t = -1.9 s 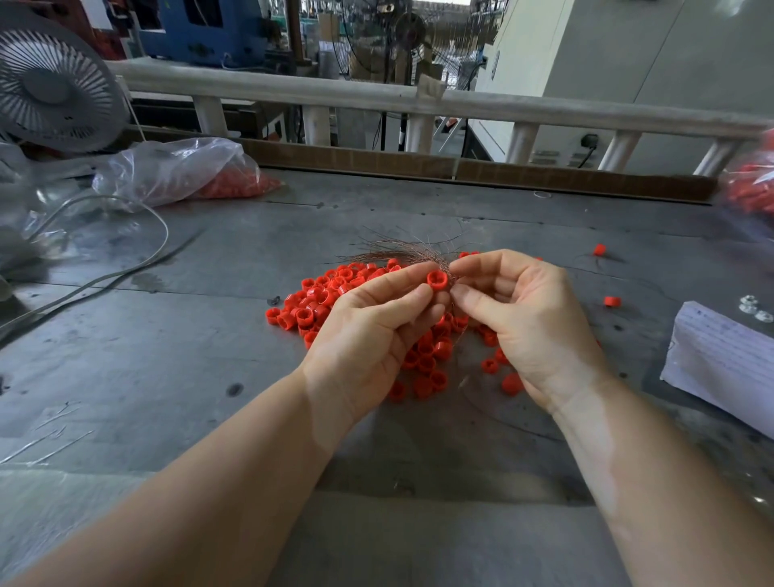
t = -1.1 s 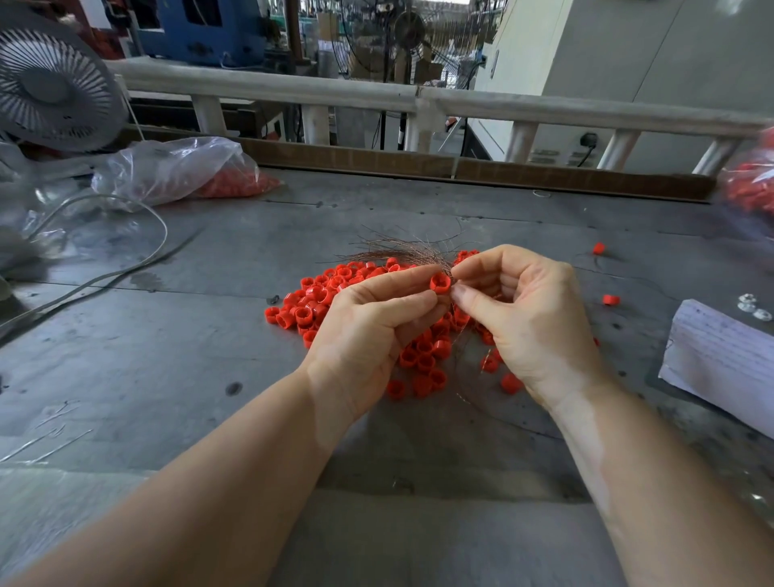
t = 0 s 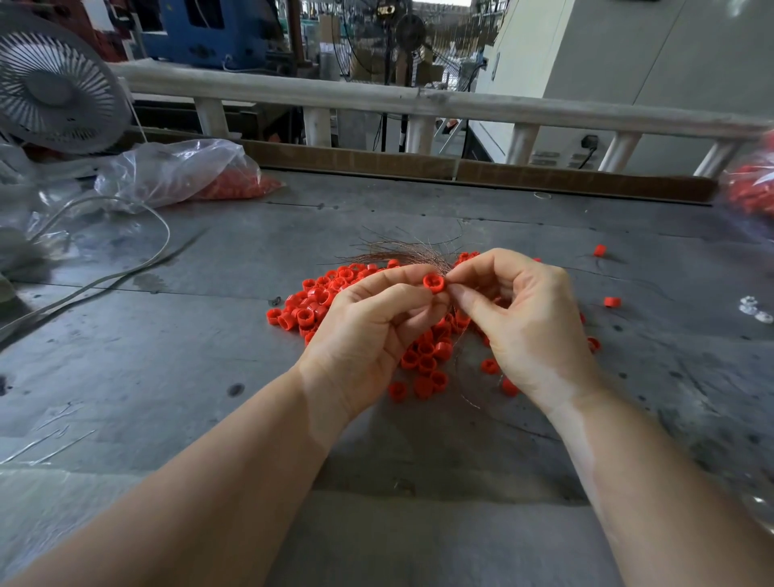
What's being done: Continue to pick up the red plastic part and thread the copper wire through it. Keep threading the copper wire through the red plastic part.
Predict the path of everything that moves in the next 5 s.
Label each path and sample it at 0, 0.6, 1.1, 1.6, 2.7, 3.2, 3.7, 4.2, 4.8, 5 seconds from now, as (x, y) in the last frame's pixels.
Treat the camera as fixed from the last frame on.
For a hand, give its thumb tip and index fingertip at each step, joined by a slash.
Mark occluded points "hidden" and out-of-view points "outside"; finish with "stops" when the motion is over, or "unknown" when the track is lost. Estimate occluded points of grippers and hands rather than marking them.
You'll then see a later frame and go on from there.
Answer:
red plastic cap: (433, 282) (431, 277) (427, 271) (383, 476) stops
red plastic cap: (438, 380) (438, 380) (438, 380) (438, 380) (438, 380) (448, 378) (458, 376) (451, 316) (426, 280) (427, 282)
thin copper wire strand: (464, 333) (483, 390) (486, 402) (491, 403) (466, 358) (470, 358) (465, 333) stops
left hand: (433, 296)/(443, 274) (433, 291)/(440, 268) (428, 287)/(439, 266) (421, 295)/(431, 279) (423, 303)/(441, 282) (447, 369)/(470, 357) (465, 365)/(473, 358) (445, 320)/(451, 309) (429, 289)/(440, 268) (431, 304)/(446, 272)
right hand: (442, 285)/(439, 284) (439, 288)/(444, 283) (435, 292)/(434, 290) (428, 306)/(418, 308) (474, 297)/(453, 298) (486, 296)/(464, 293) (478, 292)/(458, 289) (473, 279)/(459, 278) (457, 273)/(448, 273) (458, 273)/(446, 272)

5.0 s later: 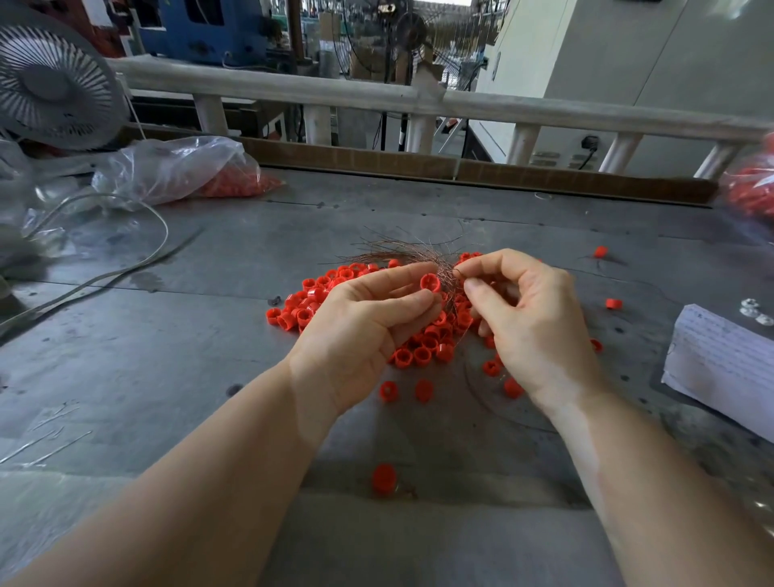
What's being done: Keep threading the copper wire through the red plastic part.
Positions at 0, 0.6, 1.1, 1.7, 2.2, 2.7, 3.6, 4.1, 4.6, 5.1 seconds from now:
left hand: (433, 305)/(448, 272) (435, 303)/(440, 275) (437, 291)/(446, 270) (428, 282)/(444, 267) (430, 290)/(445, 268) (429, 304)/(449, 264) (430, 294)/(447, 264) (429, 296)/(447, 264) (429, 289)/(446, 260) (429, 297)/(446, 268)
right hand: (459, 273)/(448, 273) (456, 277)/(444, 277) (448, 282)/(438, 283) (447, 285)/(437, 286) (448, 286)/(441, 287) (451, 286)/(444, 288) (448, 285)/(443, 284) (441, 285)/(441, 283) (440, 286)/(448, 275) (445, 283)/(442, 280)

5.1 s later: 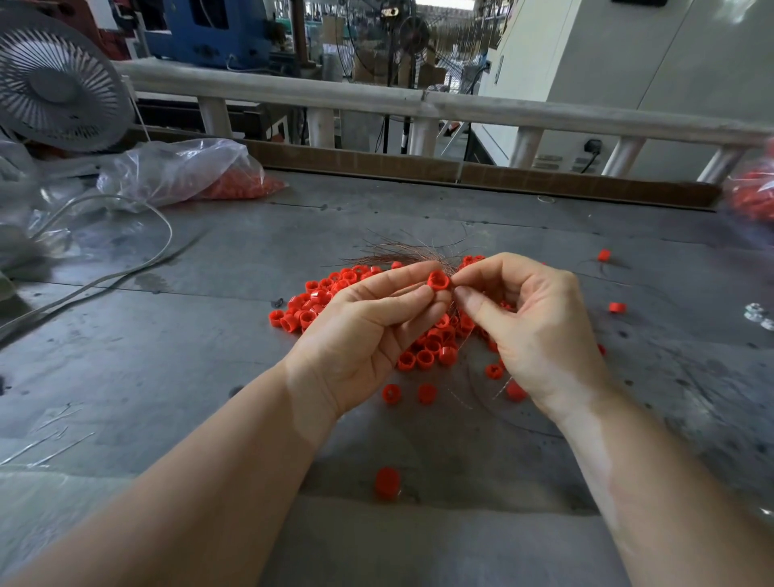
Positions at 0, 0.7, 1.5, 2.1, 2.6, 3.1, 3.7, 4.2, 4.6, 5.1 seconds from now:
left hand: (433, 300)/(450, 271) (426, 301)/(450, 271) (433, 298)/(447, 266) (430, 293)/(445, 269) (438, 302)/(451, 279) (437, 307)/(453, 283) (437, 299)/(451, 283) (436, 290)/(450, 275) (429, 280)/(440, 266) (435, 285)/(451, 277)
right hand: (448, 286)/(445, 283) (449, 293)/(446, 292) (438, 290)/(457, 283) (438, 293)/(448, 292) (438, 289)/(438, 277) (440, 289)/(436, 279) (438, 288)/(435, 276) (463, 274)/(454, 274) (443, 307)/(432, 291) (434, 322)/(440, 303)

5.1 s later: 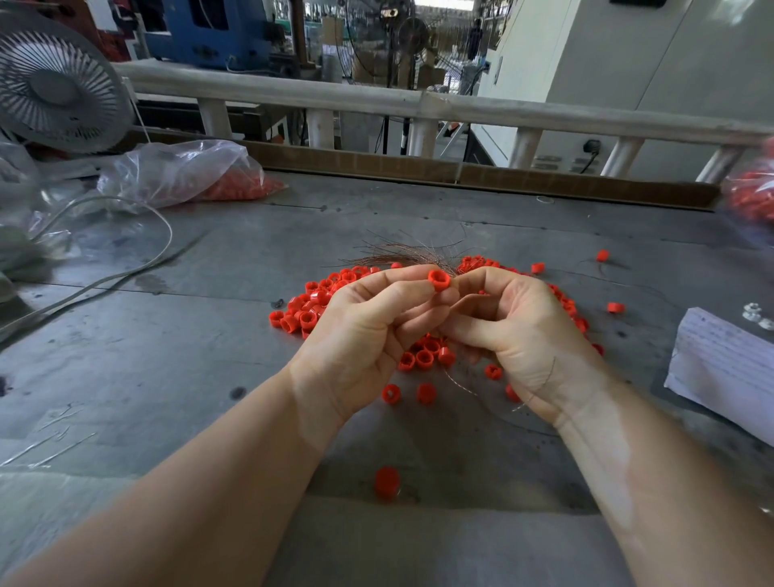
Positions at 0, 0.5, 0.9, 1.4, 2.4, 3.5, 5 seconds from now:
right hand: (433, 322)/(439, 303) (432, 316)/(440, 299) (429, 311)/(438, 297) (449, 292)/(448, 286) (447, 289)/(448, 293) (453, 300)/(454, 287) (481, 369)/(487, 360)

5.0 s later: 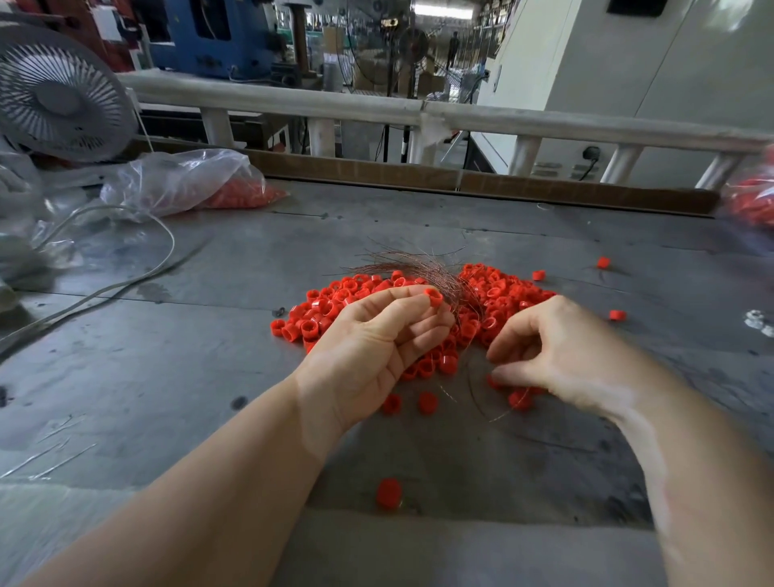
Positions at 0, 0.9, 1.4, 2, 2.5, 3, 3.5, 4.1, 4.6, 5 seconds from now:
red plastic cap: (433, 298) (448, 290) (444, 297) stops
small red plastic insert: (496, 380) (486, 325) (479, 290) (473, 292) (473, 290) (467, 283) (451, 292) stops
left hand: (430, 295)/(439, 291) (442, 295)/(464, 286) (439, 304)/(458, 292) (441, 302)/(457, 289) (440, 301)/(455, 290) (438, 299)/(454, 289) (439, 302)/(455, 290) stops
right hand: (482, 378)/(488, 369) (469, 310)/(459, 311) (483, 282)/(466, 276) (468, 290)/(462, 280) (470, 291)/(477, 283) (464, 289)/(467, 280) (449, 293)/(449, 289) (451, 296)/(448, 294) (457, 294)/(457, 294) (459, 292)/(459, 293)

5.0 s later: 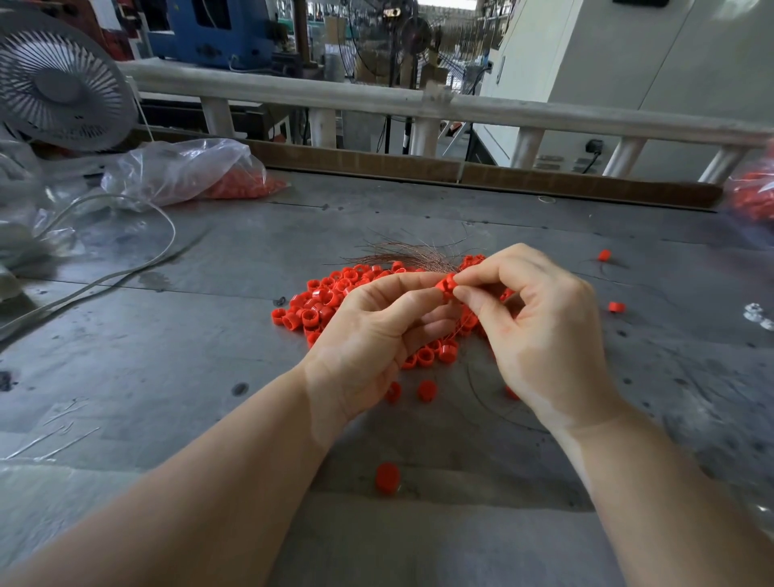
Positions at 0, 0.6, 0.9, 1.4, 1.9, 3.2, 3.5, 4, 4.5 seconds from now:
small red plastic insert: (451, 282) (450, 284) (454, 282) (463, 271) (467, 264) (455, 272) (455, 273) (450, 277) (451, 277)
right hand: (459, 281)/(459, 283) (458, 284)/(455, 286) (464, 280)/(460, 282) (461, 274)/(458, 275) (469, 265)/(467, 266) (459, 273)/(461, 273) (463, 273)/(462, 275) stops

